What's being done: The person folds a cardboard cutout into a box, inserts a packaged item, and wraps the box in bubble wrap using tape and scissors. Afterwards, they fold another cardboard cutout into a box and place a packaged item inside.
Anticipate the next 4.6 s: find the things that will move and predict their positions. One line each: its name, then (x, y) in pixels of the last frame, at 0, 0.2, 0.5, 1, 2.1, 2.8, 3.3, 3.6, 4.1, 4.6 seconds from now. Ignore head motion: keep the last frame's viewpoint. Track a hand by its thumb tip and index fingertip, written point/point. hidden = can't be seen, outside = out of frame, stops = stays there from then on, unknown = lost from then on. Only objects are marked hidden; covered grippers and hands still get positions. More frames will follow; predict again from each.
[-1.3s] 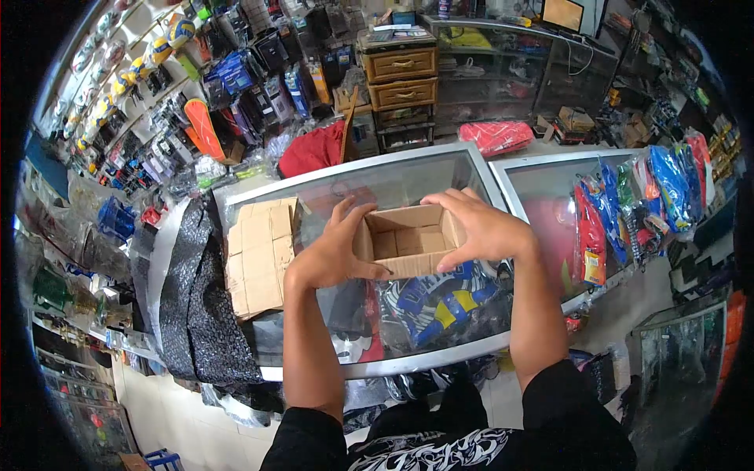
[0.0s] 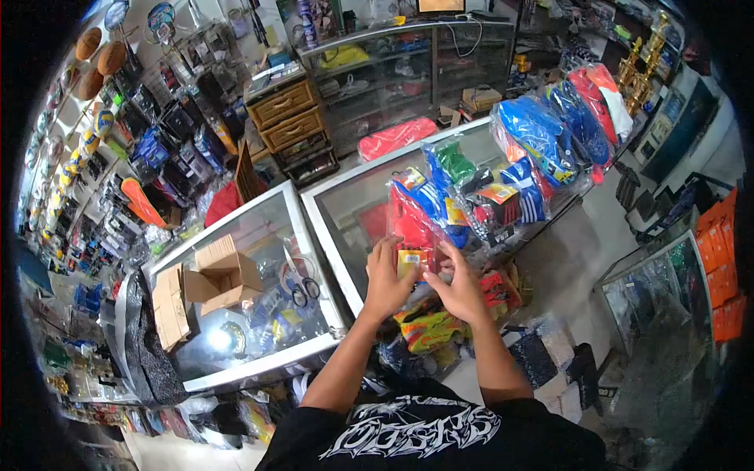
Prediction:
red socks in plastic packaging: (411, 232) (410, 233) (407, 232) (307, 287) (241, 352) (237, 344) (219, 349) (217, 341) (202, 333) (180, 261)
left hand: (416, 266)/(397, 237) (414, 268)/(397, 243) (401, 265)/(393, 250) (315, 333)/(283, 284) (216, 334)/(218, 321) (209, 340)/(229, 322) (219, 360)/(213, 328) (220, 357)/(203, 338) (192, 358)/(177, 323) (187, 283)/(176, 262)
right hand: (426, 275)/(442, 243) (421, 278)/(435, 244) (409, 270)/(417, 247) (321, 311)/(334, 273) (233, 329)/(233, 317) (241, 337)/(233, 326) (226, 358)/(217, 327) (236, 359)/(230, 333) (213, 347)/(213, 310) (183, 272)/(174, 229)

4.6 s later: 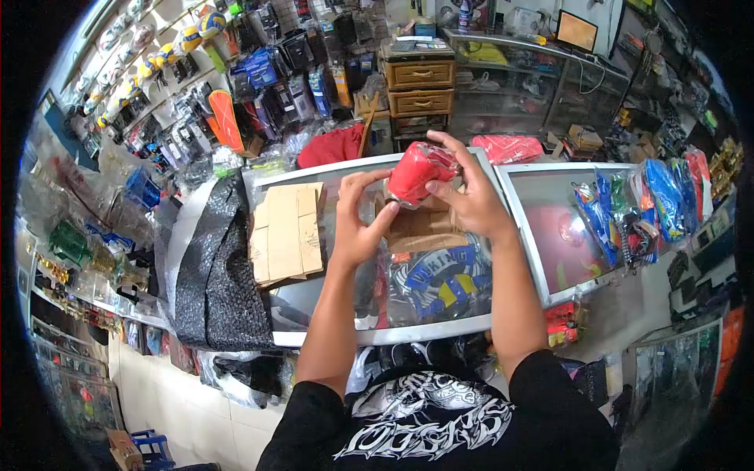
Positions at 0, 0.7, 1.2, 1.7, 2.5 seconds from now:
red socks in plastic packaging: (421, 173) (417, 209) (417, 211) (423, 217) (423, 217)
left hand: (394, 205)/(386, 173) (384, 221)/(391, 184) (394, 213)/(380, 171) (401, 215)/(396, 185) (399, 224)/(409, 209)
right hand: (422, 189)/(432, 132) (423, 216)/(420, 194) (417, 228)/(424, 223) (453, 195)/(439, 178) (448, 222)/(434, 206)

